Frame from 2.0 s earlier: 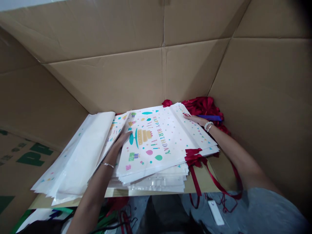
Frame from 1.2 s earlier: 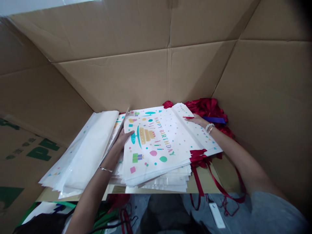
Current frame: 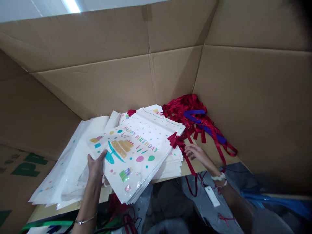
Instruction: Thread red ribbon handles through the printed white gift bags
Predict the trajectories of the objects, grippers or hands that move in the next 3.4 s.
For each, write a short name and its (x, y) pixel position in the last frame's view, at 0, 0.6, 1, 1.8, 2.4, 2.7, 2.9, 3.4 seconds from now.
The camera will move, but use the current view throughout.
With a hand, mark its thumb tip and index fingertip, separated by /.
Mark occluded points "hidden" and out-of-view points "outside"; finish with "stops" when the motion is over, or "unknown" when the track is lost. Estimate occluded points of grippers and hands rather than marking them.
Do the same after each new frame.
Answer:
stack of printed birthday gift bags: (136, 148) (138, 148) (137, 150) (135, 147) (136, 143) (140, 140) stops
pile of red ribbons: (191, 116) (191, 116) (184, 113) (193, 116) stops
left hand: (107, 150)/(98, 149) (107, 155)/(101, 154) (107, 156)/(101, 155) (107, 153)/(99, 152) unknown

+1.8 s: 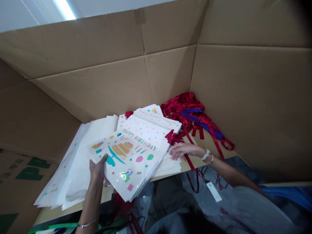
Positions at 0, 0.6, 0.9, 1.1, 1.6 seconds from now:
stack of printed birthday gift bags: (136, 147) (136, 143) (139, 140) stops
right hand: (172, 150)/(171, 153) (159, 137)/(160, 135) (160, 129)/(159, 126) (159, 124)/(158, 119) (160, 125)/(158, 122)

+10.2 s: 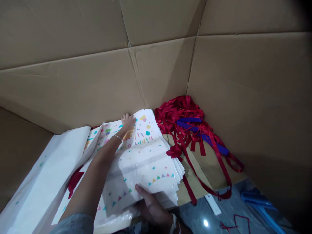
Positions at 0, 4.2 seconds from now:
folded stack of white bags: (46, 179) (25, 197)
left hand: (135, 117)/(133, 116) (62, 137)/(72, 134)
right hand: (134, 195)/(125, 186) (181, 176)/(182, 173)

